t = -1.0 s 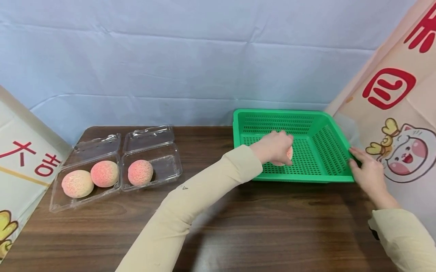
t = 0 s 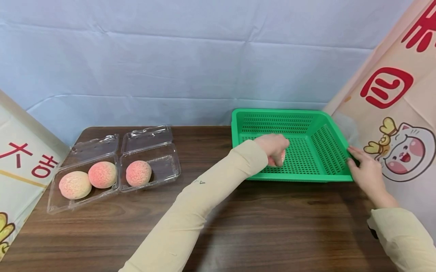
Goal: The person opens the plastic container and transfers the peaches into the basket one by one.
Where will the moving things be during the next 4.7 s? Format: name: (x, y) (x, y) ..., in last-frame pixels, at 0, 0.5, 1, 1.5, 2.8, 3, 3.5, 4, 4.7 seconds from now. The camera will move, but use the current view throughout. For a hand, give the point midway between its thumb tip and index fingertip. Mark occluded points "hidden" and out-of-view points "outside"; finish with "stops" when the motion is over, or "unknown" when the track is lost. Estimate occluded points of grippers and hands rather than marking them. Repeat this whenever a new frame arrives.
pink and yellow peach: (275, 156) (271, 158) (267, 162) stops
left hand: (282, 161) (281, 162) (280, 161) (284, 157) (288, 148) (287, 148) (282, 145) (276, 145) (269, 144)

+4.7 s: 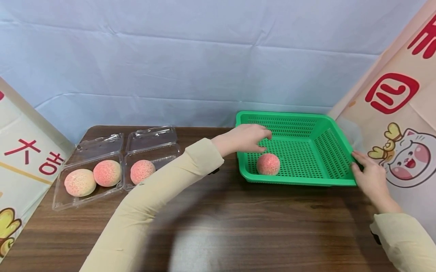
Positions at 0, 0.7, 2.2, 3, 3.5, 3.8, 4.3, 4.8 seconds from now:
left hand: (273, 146) (265, 145) (244, 147) (233, 149) (228, 151) (225, 153) (220, 154) (214, 156)

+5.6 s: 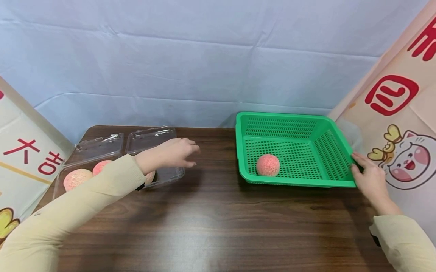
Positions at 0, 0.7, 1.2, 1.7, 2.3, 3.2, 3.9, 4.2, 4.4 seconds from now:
left hand: (202, 159) (192, 160) (186, 162) (181, 162) (173, 164) (162, 166) (155, 171) stops

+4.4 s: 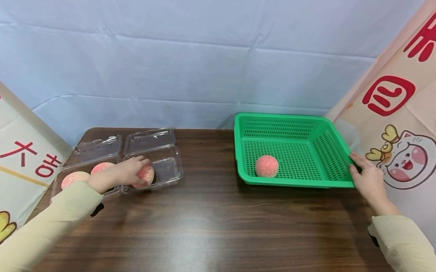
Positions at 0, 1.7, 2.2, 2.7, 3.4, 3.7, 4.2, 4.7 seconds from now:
pink and yellow peach: (142, 175) (147, 170) (149, 167) (151, 164) (158, 159) (162, 157) (169, 154) (178, 152)
left hand: (155, 173) (160, 169) (163, 168) (165, 165) (171, 161) (174, 158) (183, 156) (191, 154)

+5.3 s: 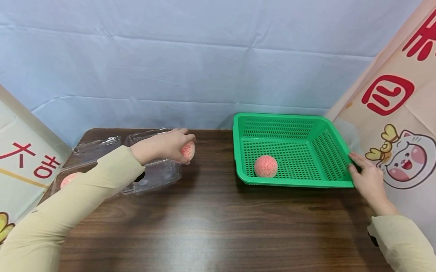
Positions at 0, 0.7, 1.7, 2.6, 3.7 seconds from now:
pink and yellow peach: (184, 150) (196, 148) (209, 143) (223, 139) (239, 136)
left hand: (198, 153) (210, 151) (222, 146) (237, 141) (253, 140)

